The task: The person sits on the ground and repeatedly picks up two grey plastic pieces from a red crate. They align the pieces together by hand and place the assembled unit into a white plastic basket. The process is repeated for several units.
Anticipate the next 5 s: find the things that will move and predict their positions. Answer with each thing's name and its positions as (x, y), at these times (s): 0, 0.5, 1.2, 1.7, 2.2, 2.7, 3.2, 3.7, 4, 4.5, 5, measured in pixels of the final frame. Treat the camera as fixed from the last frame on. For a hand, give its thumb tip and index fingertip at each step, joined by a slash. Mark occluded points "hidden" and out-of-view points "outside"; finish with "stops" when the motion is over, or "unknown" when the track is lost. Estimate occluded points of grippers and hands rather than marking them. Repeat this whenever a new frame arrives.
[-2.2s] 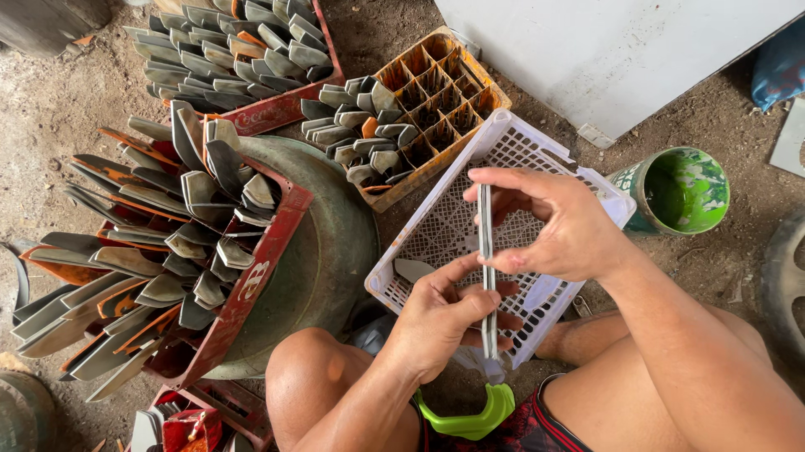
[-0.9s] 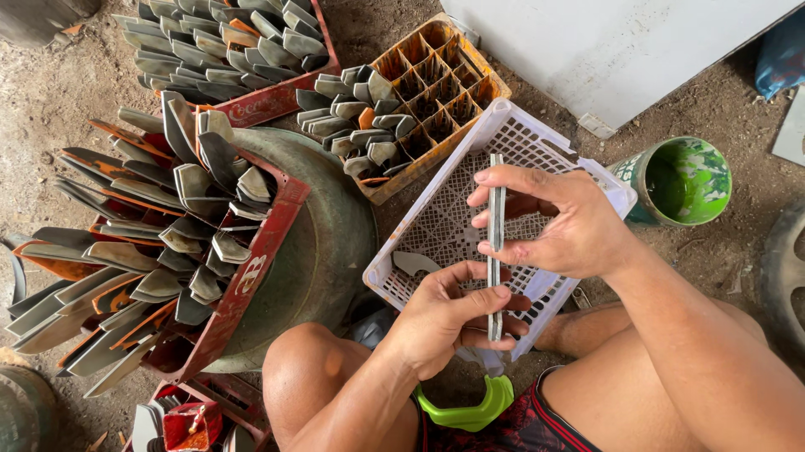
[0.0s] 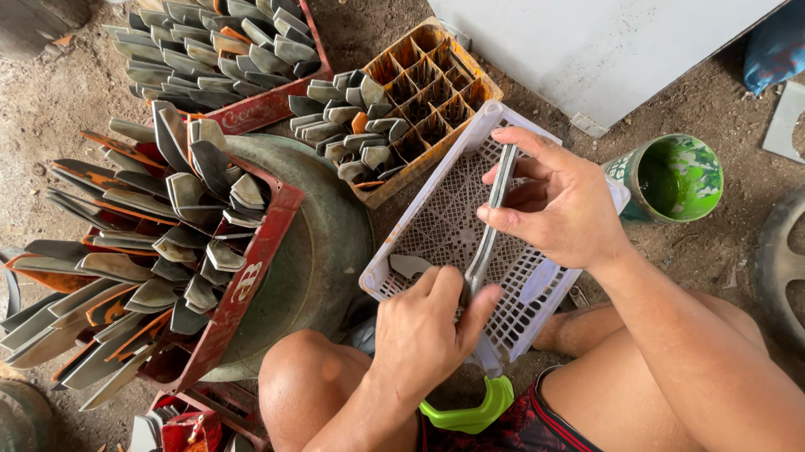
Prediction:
stack of grey curved plastic pieces: (489, 226) (484, 225) (542, 242) (521, 274) (493, 230) (487, 268) (472, 253) (434, 189) (472, 238) (434, 239) (461, 258)
left hand: (496, 297)/(455, 298) (477, 280)/(452, 296) (521, 323)/(495, 318) (483, 274)/(502, 332) (449, 257)/(485, 283) (429, 250)/(494, 310) (425, 243)/(477, 279) (438, 248)/(421, 221) (388, 284)/(377, 257) (367, 277)/(349, 260) (386, 291)/(361, 287)
right hand: (487, 217)/(495, 137) (480, 222)/(491, 143) (589, 135)/(553, 210) (589, 143)/(549, 236) (601, 136)/(513, 194) (577, 136)/(515, 229) (507, 143)/(475, 195) (437, 208)/(439, 190) (466, 229)/(466, 215) (440, 235)/(441, 228) (447, 247)/(453, 230)

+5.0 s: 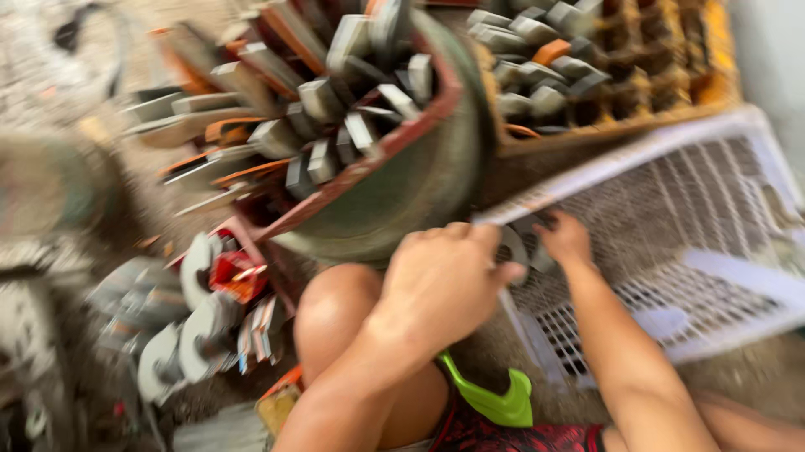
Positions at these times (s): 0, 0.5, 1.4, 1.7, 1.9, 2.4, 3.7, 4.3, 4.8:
stack of grey curved plastic pieces: (538, 245) hidden hidden hidden hidden hidden (550, 233) stops
dark grey curved plastic piece: hidden hidden (270, 211) (266, 211) (258, 212) (146, 253) (617, 274) (597, 275) (656, 311)
light grey curved plastic piece: hidden (249, 202) (247, 213) (253, 210) (255, 211) (225, 216) (716, 307) (778, 328) (728, 340)
left hand: (517, 272)/(484, 252) (249, 266)/(228, 234) (287, 228)/(256, 187) (280, 232)/(251, 191) (273, 231)/(243, 191) (180, 258)/(105, 228) (603, 224)/(653, 256) (602, 306)/(599, 273) (662, 322)/(603, 262)
right hand: (533, 229)/(546, 215) (445, 168)/(449, 160) (293, 217)/(264, 181) (293, 219)/(268, 180) (286, 219)/(271, 182) (275, 218)/(271, 185) (683, 238)/(721, 187) (764, 219)/(689, 226) (747, 252)/(626, 246)

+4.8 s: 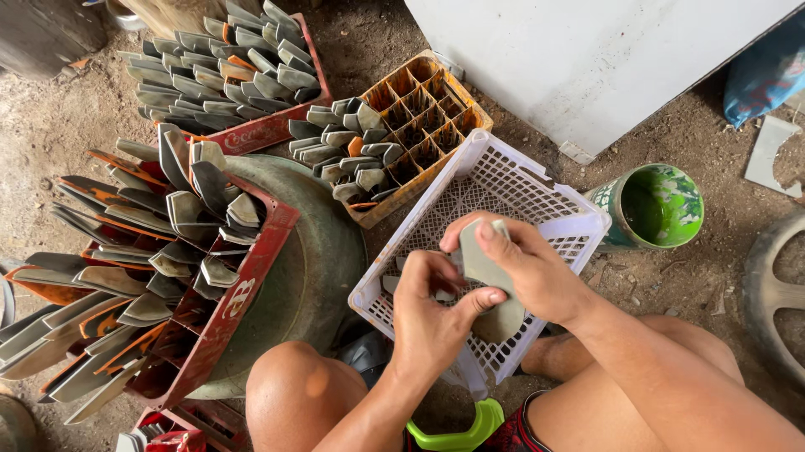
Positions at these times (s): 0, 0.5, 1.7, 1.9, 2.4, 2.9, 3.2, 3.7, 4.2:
dark grey curved plastic piece: (488, 282) (496, 253) (398, 241) (421, 239) (429, 246) (436, 247) (443, 250) (457, 256) (451, 257)
light grey curved plastic piece: (502, 279) (513, 258) (517, 262) (503, 261) (491, 256) (482, 253) (493, 260) (501, 272) (504, 276)
left hand: (500, 288)/(451, 265) (499, 314)/(474, 300) (485, 319)/(439, 269) (494, 322)/(456, 291) (481, 313)/(453, 308) (480, 311)/(462, 302) (487, 320)/(466, 315) (486, 337)/(463, 329) (485, 340)/(458, 330)
right hand: (491, 223)/(454, 248) (531, 180)/(480, 208) (534, 186)/(516, 185) (512, 196)/(507, 188) (503, 235)/(496, 201) (494, 252)/(491, 228) (510, 231)/(509, 214) (518, 268)/(522, 238) (545, 224)/(541, 197)

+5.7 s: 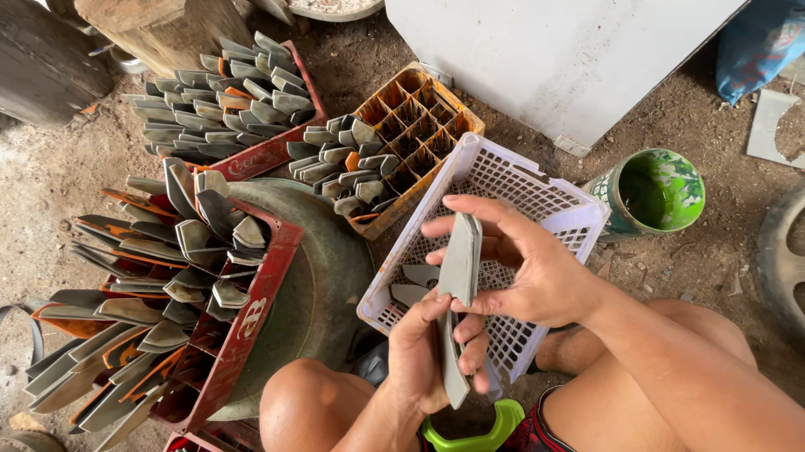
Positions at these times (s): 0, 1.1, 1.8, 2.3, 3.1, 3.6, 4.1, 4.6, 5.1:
dark grey curved plastic piece: (457, 295) (469, 287) (475, 294) (473, 285) (475, 282) (469, 273) (470, 278) (471, 282) (469, 297)
light grey curved plastic piece: (464, 295) (474, 287) (480, 294) (479, 285) (481, 282) (474, 273) (474, 278) (477, 282) (474, 297)
left hand: (441, 295)/(462, 290) (475, 307)/(479, 283) (485, 320)/(494, 316) (488, 314)/(488, 296) (483, 308)/(481, 300) (476, 304)/(482, 307) (476, 301)/(491, 310) (478, 303)/(488, 306) (460, 284)/(485, 321)
right hand: (464, 316)/(447, 198) (465, 255)/(451, 215) (478, 292)/(452, 226) (469, 269)/(447, 229) (475, 246)/(453, 208) (469, 287)/(460, 164) (463, 278)/(440, 198) (464, 285)/(443, 203) (501, 185)/(460, 216)

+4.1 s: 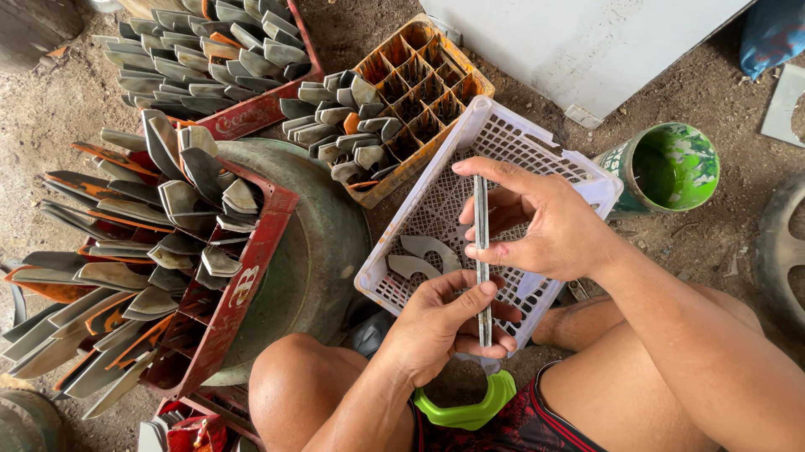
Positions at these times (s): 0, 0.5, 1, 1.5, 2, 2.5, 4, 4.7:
dark grey curved plastic piece: (482, 257) (483, 261) (480, 277) (484, 246) (471, 248) (469, 243) (479, 255) (454, 236)
light grey curved plastic piece: (485, 257) (489, 261) (485, 277) (490, 246) (473, 248) (472, 242) (482, 255) (460, 235)
left hand: (486, 281)/(500, 290) (489, 284)/(498, 286) (468, 262)/(493, 302) (455, 241)/(489, 276) (414, 236)/(476, 270) (424, 234)/(471, 266) (419, 243)/(470, 282) (441, 264)/(450, 263)
right hand: (474, 257)/(454, 170) (476, 265)/(459, 175) (527, 158)/(475, 190) (510, 124)/(476, 191) (537, 116)/(483, 201) (512, 125)/(481, 194) (543, 138)/(500, 228) (529, 161)/(445, 187)

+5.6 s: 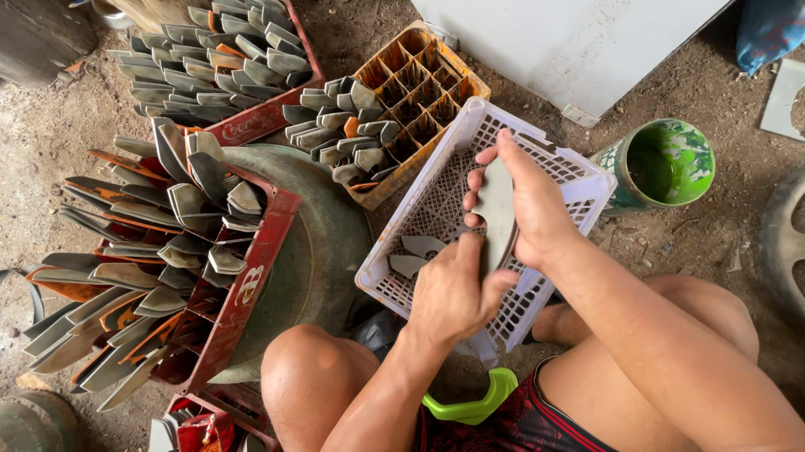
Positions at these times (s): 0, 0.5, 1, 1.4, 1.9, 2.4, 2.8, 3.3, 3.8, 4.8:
dark grey curved plastic piece: (497, 220) (442, 228) (454, 231) (448, 224) (446, 226) (444, 229) (443, 264) stops
light grey curved plastic piece: (502, 222) (444, 228) (454, 231) (448, 224) (446, 226) (444, 229) (443, 264) stops
stained pale curved plastic pieces: (225, 259) (225, 259) (225, 259) (225, 259) (225, 259) (225, 259) (225, 259) (225, 259) (239, 275) (290, 267)
thin grey curved plastic piece: hidden hidden hidden hidden hidden hidden hidden (219, 286) (225, 286) (231, 297)
left hand: (507, 267)/(477, 252) (495, 296)/(454, 256) (507, 381)/(484, 318) (506, 381)/(482, 319) (504, 380)/(482, 319) (502, 375)/(481, 318) (482, 367)/(474, 329) (242, 353)/(239, 340) (238, 301)/(211, 274) (227, 301)/(206, 239)
right hand: (503, 141)/(481, 163) (469, 242)/(468, 239) (472, 237)/(468, 223) (467, 235)/(461, 225) (465, 235)/(462, 227) (465, 235)/(463, 227) (507, 200)/(516, 200) (278, 285)/(233, 251) (258, 287)/(215, 270) (309, 297)/(270, 230)

